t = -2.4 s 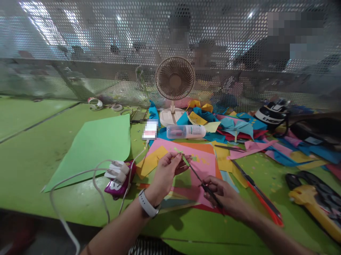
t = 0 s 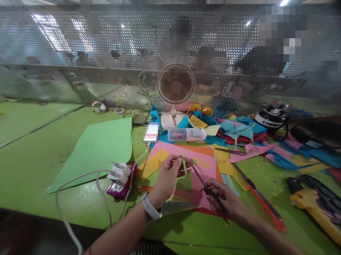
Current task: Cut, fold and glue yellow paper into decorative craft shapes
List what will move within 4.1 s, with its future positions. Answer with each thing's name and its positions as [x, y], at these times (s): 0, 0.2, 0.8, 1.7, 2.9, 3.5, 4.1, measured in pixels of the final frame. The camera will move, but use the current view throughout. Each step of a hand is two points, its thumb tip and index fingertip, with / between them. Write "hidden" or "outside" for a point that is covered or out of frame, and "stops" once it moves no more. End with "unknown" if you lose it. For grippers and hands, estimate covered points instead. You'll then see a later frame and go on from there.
right hand: [205, 196]/[206, 193] [206, 200]/[207, 198] [201, 199]/[203, 198] [199, 199]/[200, 195] [197, 201]/[201, 196] [197, 201]/[202, 198] [197, 200]/[203, 199]

